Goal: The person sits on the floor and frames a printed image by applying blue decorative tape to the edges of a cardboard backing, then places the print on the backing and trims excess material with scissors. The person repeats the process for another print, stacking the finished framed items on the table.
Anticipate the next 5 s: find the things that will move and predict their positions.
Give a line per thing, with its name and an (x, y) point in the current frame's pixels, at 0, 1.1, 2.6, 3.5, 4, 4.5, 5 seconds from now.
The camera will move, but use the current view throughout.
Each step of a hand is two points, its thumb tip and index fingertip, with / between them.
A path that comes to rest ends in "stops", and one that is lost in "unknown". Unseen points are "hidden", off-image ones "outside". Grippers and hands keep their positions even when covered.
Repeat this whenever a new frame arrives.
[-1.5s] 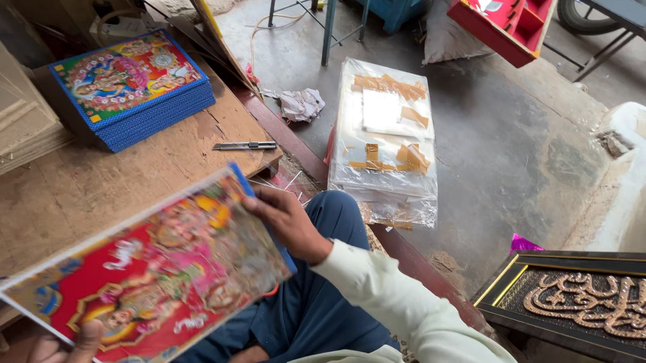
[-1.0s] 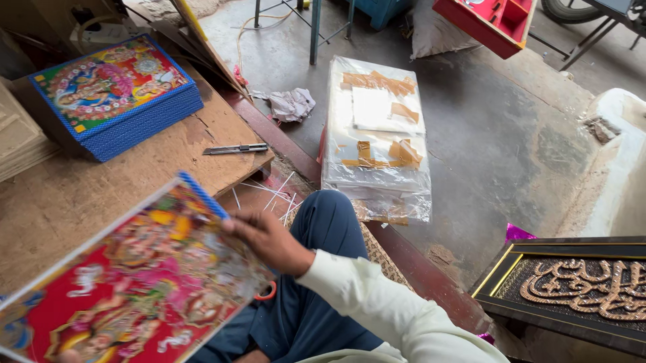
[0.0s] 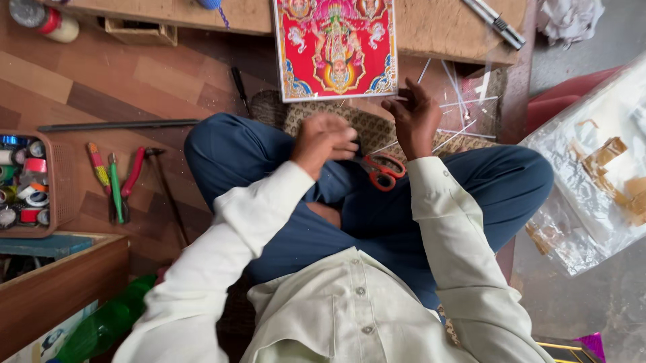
left hand: (345, 128)/(334, 105) (292, 93)/(288, 76) (290, 79)/(283, 79) (283, 70)/(286, 76) (288, 73)/(290, 82) (282, 67)/(289, 73) (285, 73)/(288, 80)
right hand: (385, 99)/(405, 75) (384, 97)/(397, 81) (384, 93)/(400, 74) (391, 93)/(400, 78) (389, 93)/(401, 77) (386, 89)/(392, 81) (392, 83)/(390, 80)

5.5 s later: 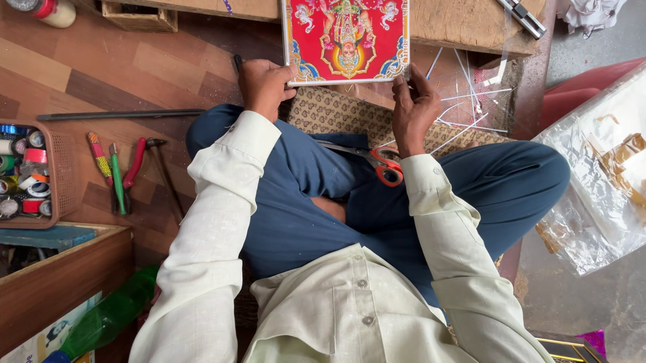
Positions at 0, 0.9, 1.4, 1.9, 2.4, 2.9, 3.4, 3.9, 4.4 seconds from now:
red deity print on backing board: (346, 28) (341, 30) (339, 6) outside (340, 6) stops
blue dotted tape roll: hidden hidden outside outside outside (345, 109) (346, 114) (359, 107) (331, 101)
left hand: (293, 65)/(289, 75) (291, 69)/(286, 70) (295, 64)/(290, 64) (292, 60)/(284, 57) outside (342, 126)/(343, 111) (352, 129)/(344, 121) (366, 120)/(349, 113) (341, 110)/(324, 105)
right hand: (399, 78)/(410, 64) (407, 67)/(406, 68) (411, 44)/(410, 44) (418, 47)/(420, 40) (413, 61)/(410, 69) (364, 114)/(361, 95) (363, 113)/(362, 113) (373, 102)/(375, 104) (384, 85)/(386, 88)

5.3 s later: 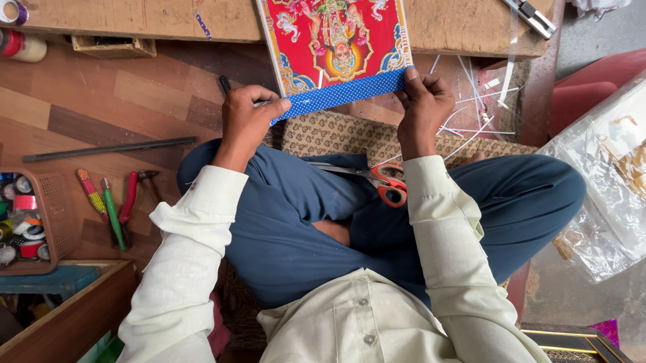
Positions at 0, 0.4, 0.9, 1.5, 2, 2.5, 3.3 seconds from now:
blue dotted tape roll: (271, 109) (273, 110) (276, 108) (275, 110) (276, 109) (278, 105) (292, 110)
orange-handled scissors: (371, 177) (371, 177) (371, 177) (371, 177) (371, 177) (371, 177) (379, 190)
left hand: (286, 104)/(279, 101) (287, 102)/(280, 100) (289, 100)/(282, 100) (289, 100)/(285, 101) (291, 99)/(287, 100) (292, 95)/(289, 95) (293, 100)/(296, 101)
right hand: (414, 70)/(415, 81) (414, 69)/(416, 80) (416, 68)/(418, 78) (412, 67)/(418, 75) (393, 70)/(400, 54) (411, 93)/(414, 52) (372, 210)/(375, 180)

